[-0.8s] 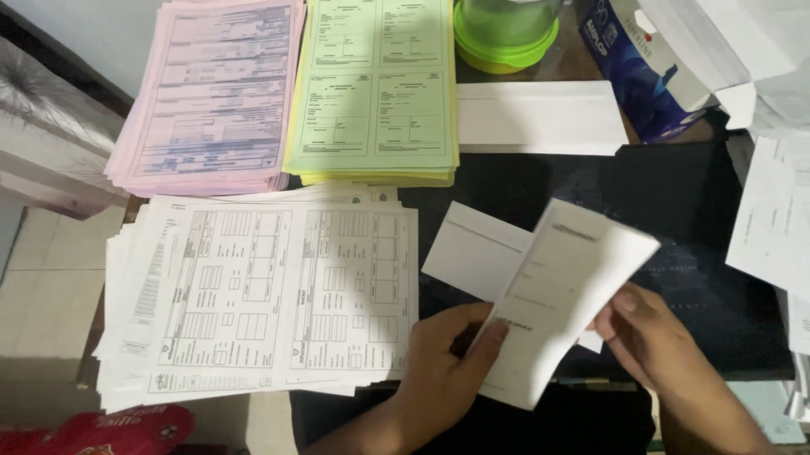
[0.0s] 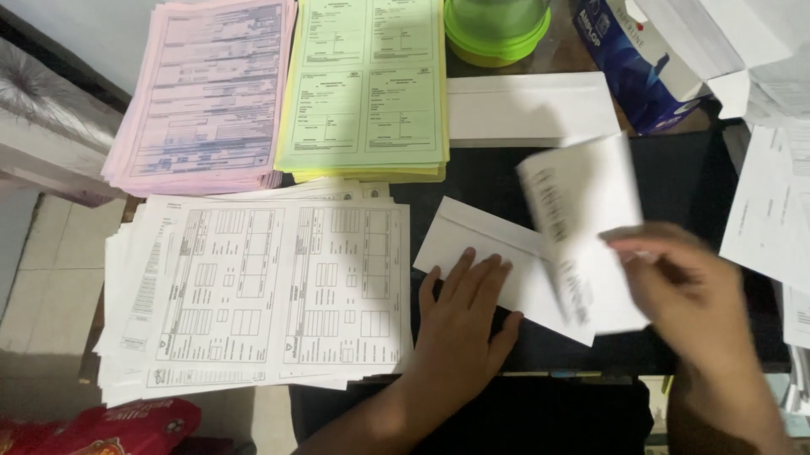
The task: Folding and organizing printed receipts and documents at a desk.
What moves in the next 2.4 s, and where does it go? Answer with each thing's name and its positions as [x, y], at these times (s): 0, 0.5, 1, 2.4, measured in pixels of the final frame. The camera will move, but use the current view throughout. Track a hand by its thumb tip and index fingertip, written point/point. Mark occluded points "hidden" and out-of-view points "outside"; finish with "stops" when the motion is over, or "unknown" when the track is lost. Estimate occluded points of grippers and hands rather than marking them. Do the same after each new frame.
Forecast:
folded white printed document: [586, 234] [563, 209] [567, 207] [548, 236]
white envelope: [509, 268] [509, 268] [509, 268] [528, 248]
left hand: [516, 315]/[505, 267] [514, 319]/[512, 297] [512, 318]/[511, 299] [559, 321]/[486, 231]
right hand: [630, 260]/[615, 245] [543, 271]/[558, 231] [566, 239]/[569, 232] [626, 308]/[613, 286]

